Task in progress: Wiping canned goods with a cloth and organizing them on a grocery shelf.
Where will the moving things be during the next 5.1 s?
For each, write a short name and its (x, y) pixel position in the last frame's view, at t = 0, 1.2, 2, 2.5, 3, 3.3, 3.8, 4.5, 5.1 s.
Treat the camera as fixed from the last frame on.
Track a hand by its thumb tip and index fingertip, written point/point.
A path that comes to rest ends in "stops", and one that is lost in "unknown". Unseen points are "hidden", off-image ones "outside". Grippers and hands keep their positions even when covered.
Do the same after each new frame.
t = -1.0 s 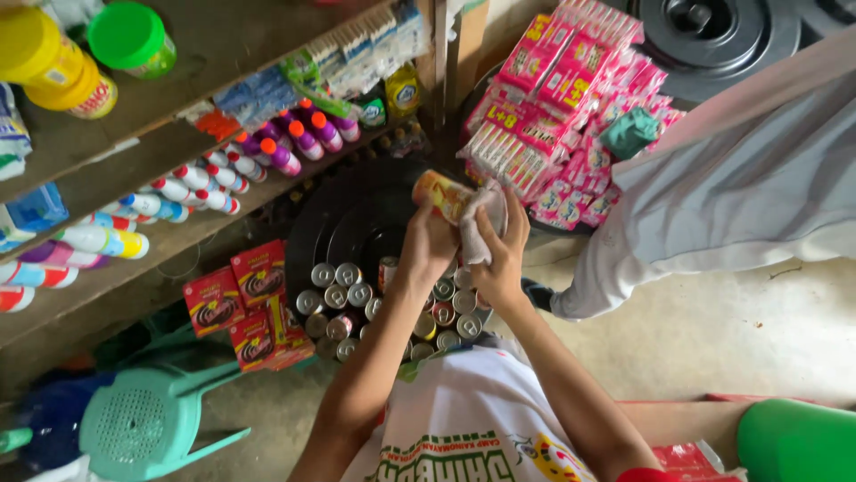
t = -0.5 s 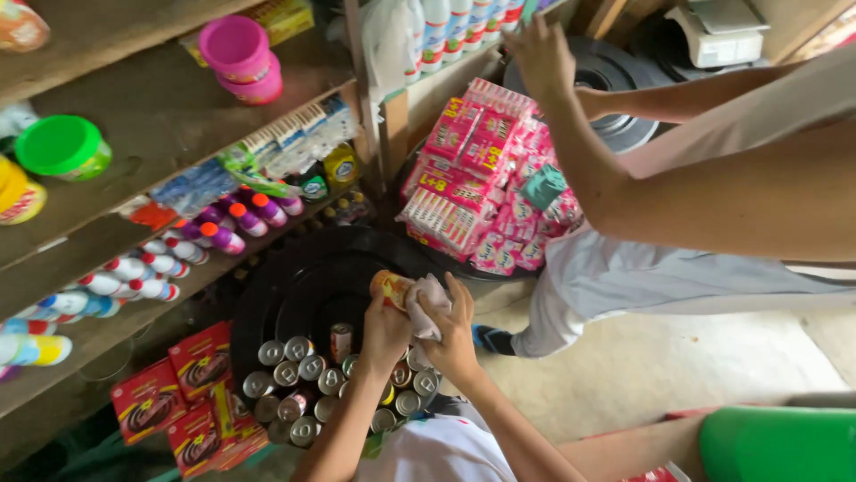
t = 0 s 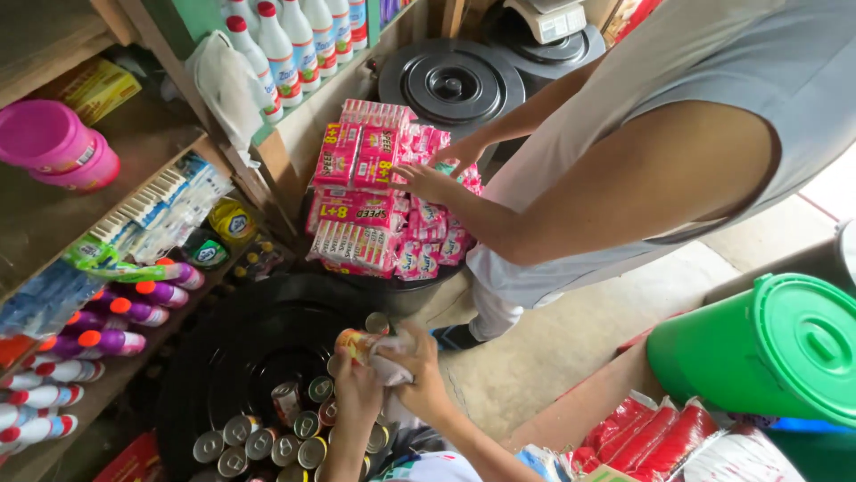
orange and yellow labeled can: (357, 347) (359, 347) (312, 324) (327, 312) (349, 311) (339, 299) (328, 298) (324, 308) (372, 315)
white wiping cloth: (392, 359) (426, 329) (341, 346) (355, 335) (382, 328) (375, 336) (370, 327) (389, 320) (384, 329)
left hand: (339, 349)/(364, 336) (339, 345)/(358, 333) (291, 328)/(325, 315) (314, 313)/(343, 303) (336, 313)/(361, 302) (322, 305)/(343, 287) (308, 304)/(334, 281) (297, 310)/(318, 287) (356, 302)/(386, 290)
right hand: (392, 386)/(377, 356) (436, 327)/(433, 296) (353, 380)/(329, 346) (366, 361)/(348, 330) (386, 352)/(376, 318) (384, 350)/(365, 320) (380, 326)/(361, 305) (389, 318)/(384, 296) (381, 349)/(380, 308)

